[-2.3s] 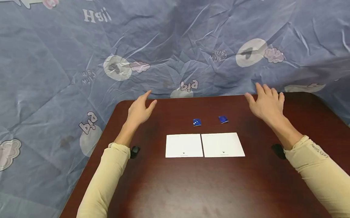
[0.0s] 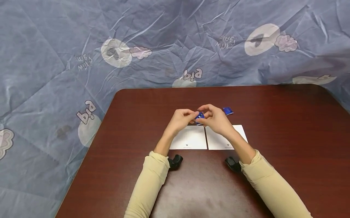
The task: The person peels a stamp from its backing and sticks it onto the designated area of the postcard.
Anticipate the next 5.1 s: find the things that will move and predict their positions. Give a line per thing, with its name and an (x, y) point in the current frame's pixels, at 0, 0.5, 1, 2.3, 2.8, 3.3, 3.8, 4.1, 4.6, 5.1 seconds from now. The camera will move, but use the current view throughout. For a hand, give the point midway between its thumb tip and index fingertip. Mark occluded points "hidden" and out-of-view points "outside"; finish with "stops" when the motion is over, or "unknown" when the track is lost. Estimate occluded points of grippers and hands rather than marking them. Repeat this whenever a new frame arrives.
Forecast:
blue stamp: (200, 117) (202, 113) (204, 109) (201, 111) (201, 112) (201, 113) (202, 113) (201, 114) (202, 114) (206, 111)
left hand: (202, 115) (204, 112) (207, 111) (205, 106) stops
right hand: (201, 115) (210, 109) (211, 108) (204, 112) (208, 111) (209, 113) (209, 114) (209, 114) (209, 114) (212, 112)

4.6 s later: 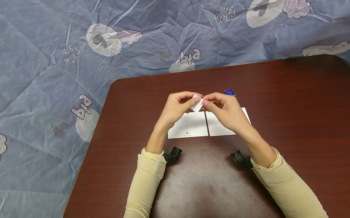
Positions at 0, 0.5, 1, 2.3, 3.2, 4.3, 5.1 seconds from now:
blue stamp: (197, 104) (201, 100) (203, 95) (205, 97) (207, 98) stops
small white backing paper: (197, 104) (201, 100) (203, 95) (205, 98) stops
right hand: (206, 103) (209, 99) (211, 97) (209, 95) (211, 95) stops

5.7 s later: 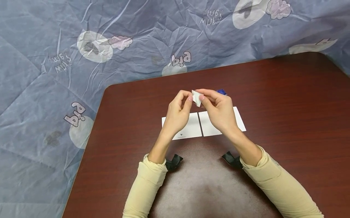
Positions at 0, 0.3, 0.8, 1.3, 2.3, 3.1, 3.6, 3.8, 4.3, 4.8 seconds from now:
small white backing paper: (195, 99) (196, 98) (195, 98) (195, 98) (195, 99) (194, 100) (190, 97) (186, 96) (167, 93) (149, 99)
left hand: (197, 98) (197, 98) (196, 98) (196, 98) (196, 98) (195, 98) (189, 95) (185, 95) (166, 92) (149, 99)
right hand: (202, 94) (202, 94) (202, 94) (202, 94) (204, 92) (206, 91) (209, 90) (209, 89) (208, 90) (206, 92)

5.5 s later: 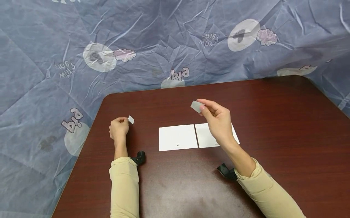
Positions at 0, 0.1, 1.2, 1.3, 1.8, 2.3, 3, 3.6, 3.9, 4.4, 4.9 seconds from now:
blue stamp: (197, 107) (197, 107) (194, 109) (193, 110) (192, 110) (190, 110) (193, 106) (188, 114) (187, 115) (185, 115) (188, 116)
left hand: (130, 118) (129, 120) (178, 101) (188, 105) (193, 111) (192, 109) stops
right hand: (203, 104) (203, 104) (200, 105) (199, 106) (197, 108) (196, 109) (201, 109) (190, 115) stops

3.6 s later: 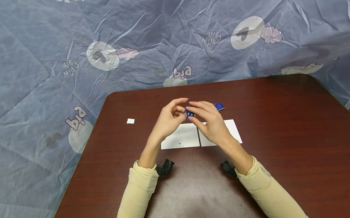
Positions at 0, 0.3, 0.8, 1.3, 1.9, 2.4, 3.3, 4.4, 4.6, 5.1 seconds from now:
blue stamp: (190, 113) (189, 114) (187, 113) (191, 115) (195, 111) (197, 111) (198, 121) (193, 127) stops
left hand: (191, 108) (191, 108) (192, 106) (192, 106) (193, 107) (176, 135) (174, 135) unknown
right hand: (192, 114) (192, 113) (193, 112) (194, 112) (201, 110) (203, 109) (203, 119) (198, 126) stops

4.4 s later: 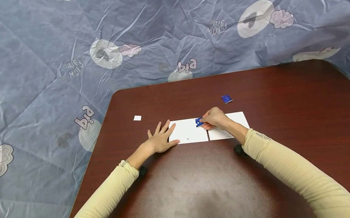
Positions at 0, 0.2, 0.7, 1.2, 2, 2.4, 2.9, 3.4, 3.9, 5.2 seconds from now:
right hand: (205, 121) (205, 121) (205, 122) (205, 122) (206, 122) (206, 120) (203, 116) (204, 113) (205, 112) (214, 115)

